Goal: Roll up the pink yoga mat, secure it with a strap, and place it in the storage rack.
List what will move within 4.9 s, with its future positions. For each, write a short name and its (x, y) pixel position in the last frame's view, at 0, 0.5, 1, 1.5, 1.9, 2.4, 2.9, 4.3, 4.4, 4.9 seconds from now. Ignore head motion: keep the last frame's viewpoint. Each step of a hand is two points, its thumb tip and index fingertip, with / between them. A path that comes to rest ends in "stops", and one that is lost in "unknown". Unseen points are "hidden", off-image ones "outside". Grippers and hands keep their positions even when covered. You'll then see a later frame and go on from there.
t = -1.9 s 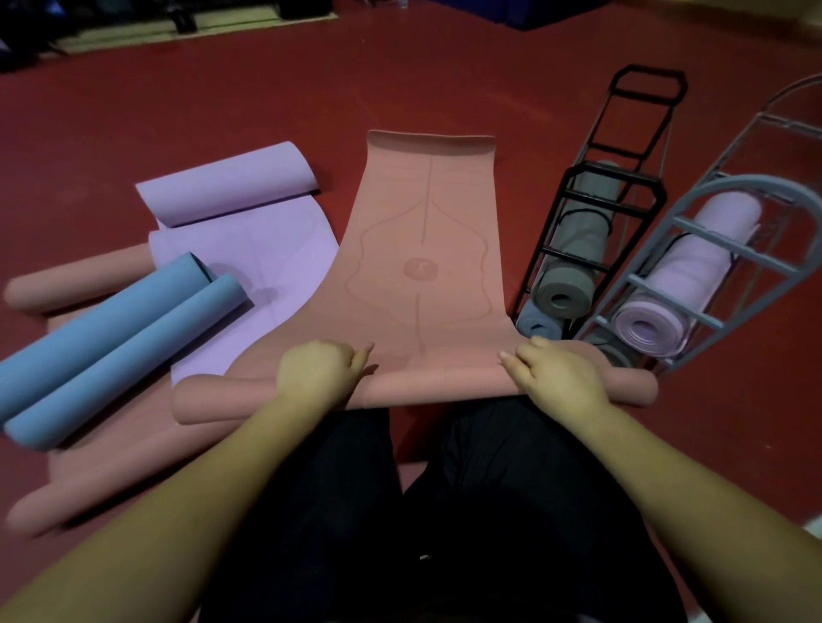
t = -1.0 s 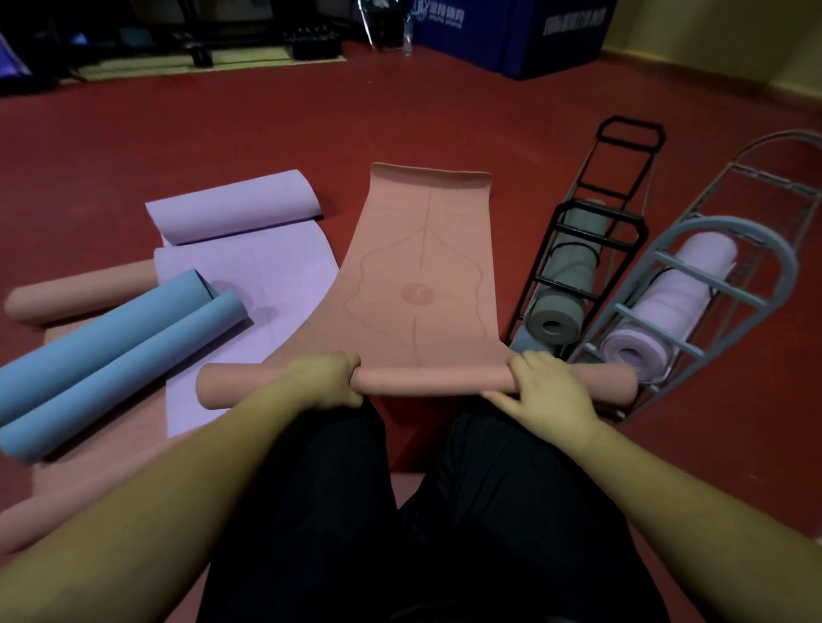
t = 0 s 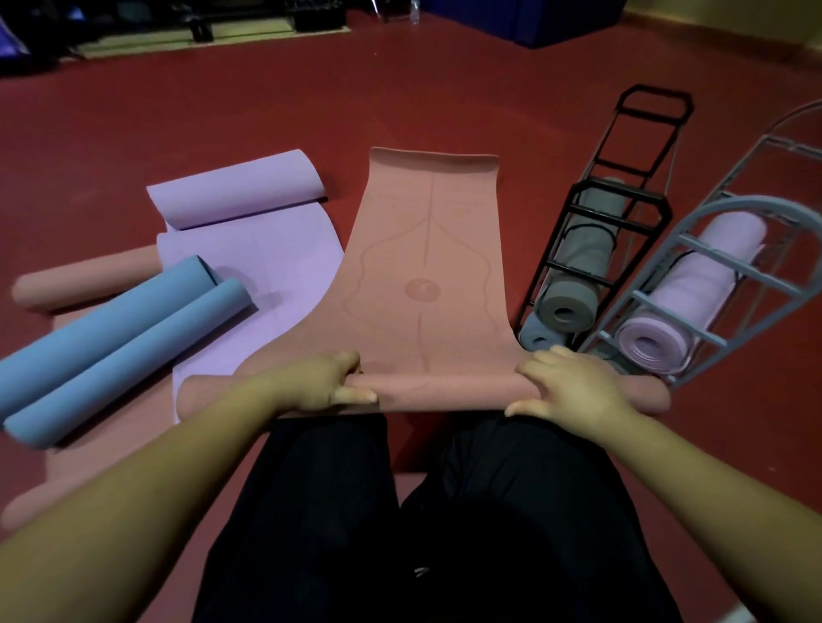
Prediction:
left hand: (376, 398)/(352, 384) (378, 357)/(351, 378) (367, 367)/(343, 384) (368, 325)/(351, 357) (356, 341)/(346, 357) (364, 343)/(352, 359) (365, 363)/(346, 378) (367, 334)/(354, 351) (366, 320)/(352, 345) (363, 325)/(348, 351)
right hand: (506, 408)/(518, 376) (496, 369)/(516, 380) (490, 344)/(507, 358) (506, 335)/(528, 357) (503, 353)/(512, 363) (494, 348)/(507, 360) (490, 346)/(508, 354) (494, 348)/(508, 349) (494, 345)/(513, 347) (492, 313)/(517, 343)

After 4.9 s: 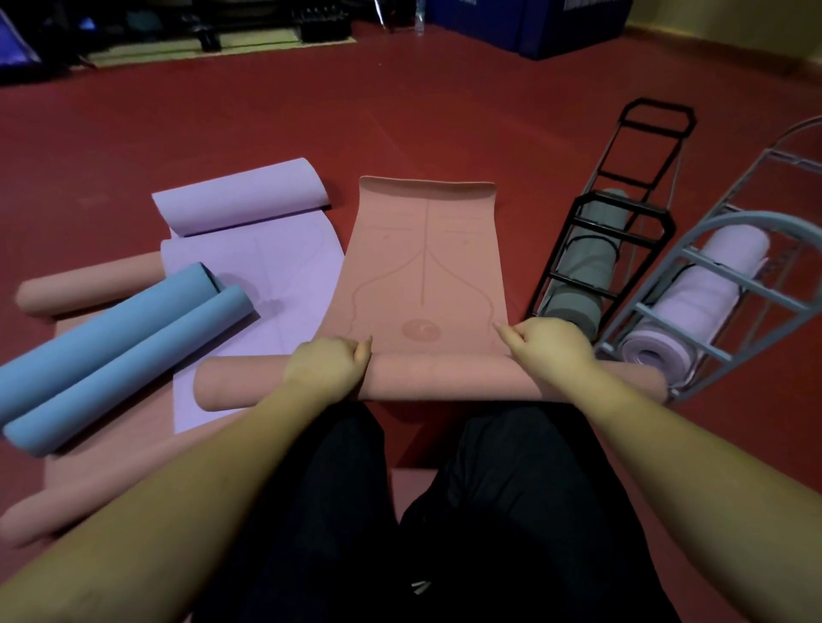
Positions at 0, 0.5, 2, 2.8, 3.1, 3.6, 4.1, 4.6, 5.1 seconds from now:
pink yoga mat with line pattern: (424, 344) (420, 343) (424, 350) (420, 364) (419, 368) (422, 362) (421, 355) (421, 378) (421, 366)
left hand: (365, 338)/(350, 363) (363, 330)/(341, 344) (383, 336)/(358, 343) (379, 338)/(354, 365) (375, 346)/(349, 358) (377, 334)/(362, 354) (379, 342)/(352, 368) (376, 348)/(353, 367) (380, 344)/(364, 348)
right hand: (495, 326)/(519, 356) (492, 346)/(522, 356) (484, 351)/(515, 365) (489, 345)/(513, 348) (484, 342)/(512, 362) (469, 361)/(509, 370) (465, 333)/(500, 346) (473, 351)/(495, 352) (459, 370)/(496, 379)

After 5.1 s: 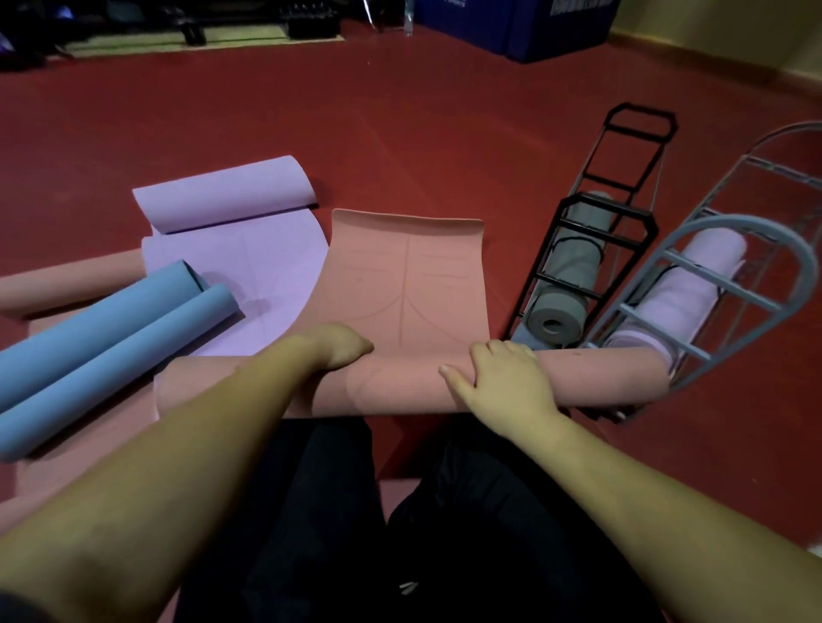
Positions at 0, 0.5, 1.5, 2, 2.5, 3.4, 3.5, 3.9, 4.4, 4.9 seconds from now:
pink yoga mat with line pattern: (408, 366) (412, 355) (410, 380) (408, 367) (411, 358) (413, 372) (411, 371) (411, 362) (416, 389) (408, 378)
left hand: (368, 344)/(351, 348) (354, 348)/(338, 373) (366, 346)/(348, 347) (351, 307)/(340, 334) (350, 345)/(330, 369) (366, 340)/(361, 354) (370, 331)/(354, 343) (355, 341)/(334, 366) (366, 338)/(341, 361) (369, 340)/(359, 351)
right hand: (447, 370)/(484, 379) (441, 331)/(472, 343) (445, 357)/(476, 364) (436, 348)/(469, 353) (430, 325)/(462, 332) (437, 365)/(470, 368) (438, 360)/(471, 366) (432, 332)/(459, 338) (439, 343)/(460, 344) (431, 349)/(463, 351)

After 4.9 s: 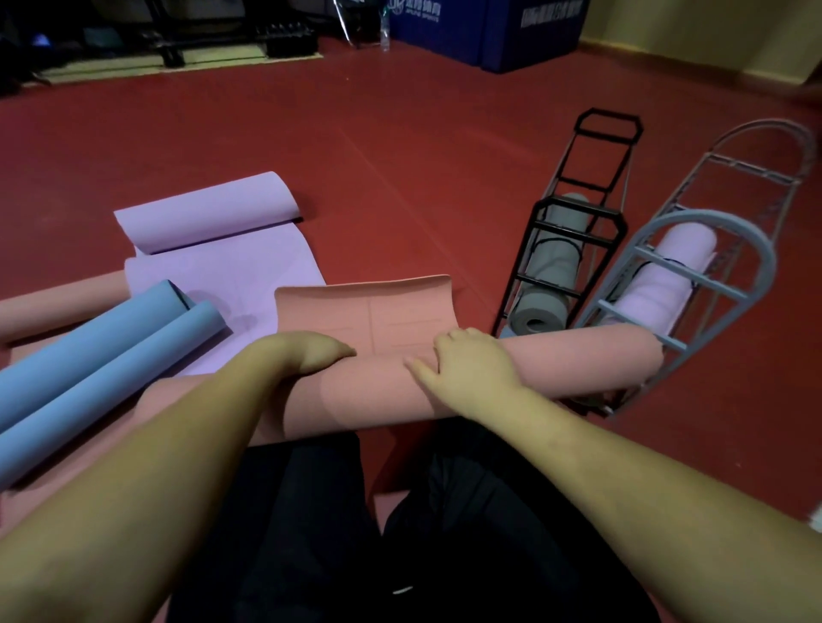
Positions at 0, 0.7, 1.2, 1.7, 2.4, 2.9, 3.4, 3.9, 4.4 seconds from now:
pink yoga mat with line pattern: (392, 383) (392, 370) (395, 381) (397, 387) (395, 363) (401, 368) (405, 391) (400, 379) (399, 368)
left hand: (352, 347)/(343, 359) (349, 371)/(322, 361) (344, 428)/(331, 355) (347, 373)/(325, 380) (353, 319)/(336, 339) (352, 323)/(334, 347) (357, 337)/(329, 351) (353, 318)/(335, 344) (337, 352)/(320, 364)
right hand: (412, 352)/(444, 353) (406, 332)/(439, 343) (406, 333)/(435, 338) (409, 336)/(428, 344) (404, 334)/(434, 337) (405, 320)/(436, 331) (404, 327)/(427, 337) (403, 347)/(435, 345) (391, 323)/(427, 337)

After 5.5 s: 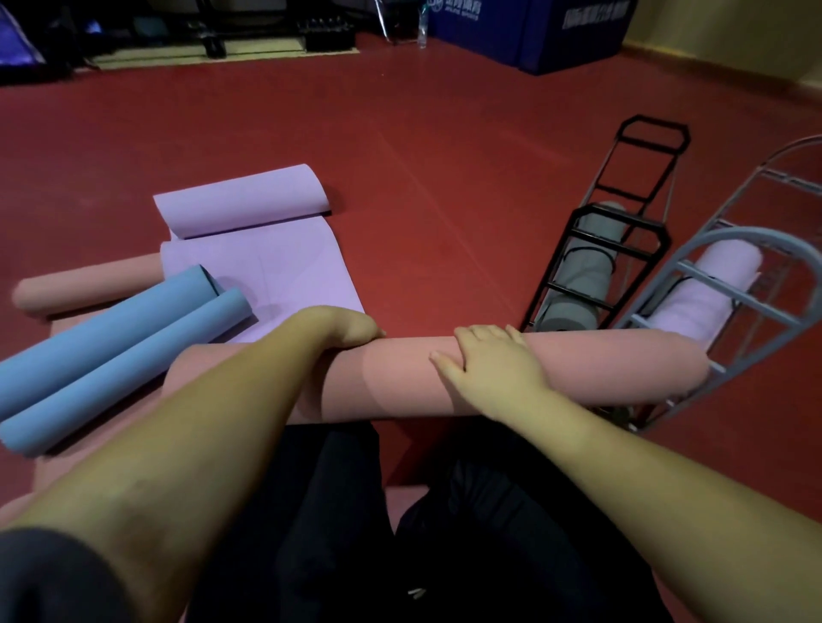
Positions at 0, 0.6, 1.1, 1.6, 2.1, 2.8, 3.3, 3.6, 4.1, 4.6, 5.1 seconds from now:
pink yoga mat with line pattern: (430, 378) (430, 367) (435, 382) (433, 388) (423, 376) (422, 362) (445, 392) (442, 383) (439, 373) (435, 366) (445, 377)
left hand: (383, 333)/(372, 349) (384, 347)/(352, 355) (387, 326)/(358, 356) (386, 333)/(365, 345) (388, 335)/(372, 352) (354, 437)/(348, 348) (369, 440)/(367, 342) (365, 432)/(371, 351) (374, 381)/(384, 338) (361, 441)/(351, 356) (360, 434)/(363, 344)
right hand: (436, 351)/(457, 340) (430, 326)/(458, 334) (432, 321)/(454, 332) (432, 315)/(450, 333) (435, 342)/(458, 345) (425, 312)/(448, 326) (430, 333)/(442, 347) (432, 321)/(448, 330) (422, 329)/(453, 334) (417, 314)/(447, 330) (429, 317)/(446, 328)

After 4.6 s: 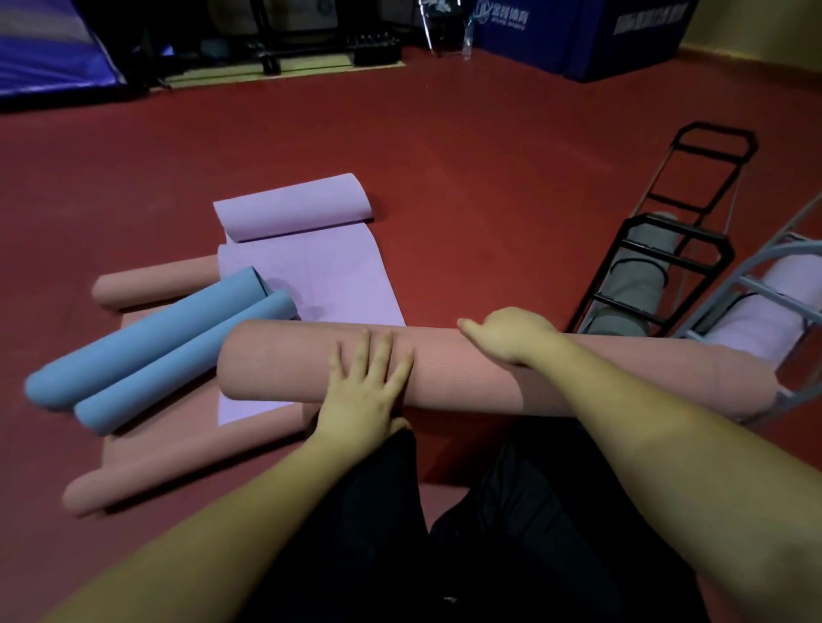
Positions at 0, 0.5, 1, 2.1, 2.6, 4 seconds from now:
pink yoga mat with line pattern: (478, 371) (488, 382) (498, 394) (488, 366) (505, 394) (500, 369)
left hand: (403, 441)/(396, 358) (403, 433)/(409, 346) (415, 437)/(427, 343) (404, 434)/(402, 347) (422, 451)/(418, 359) (461, 363)/(431, 333)
right hand: (462, 319)/(490, 336) (475, 323)/(489, 334) (483, 330)/(500, 347) (463, 311)/(485, 324) (475, 339)/(484, 353) (480, 319)/(475, 309)

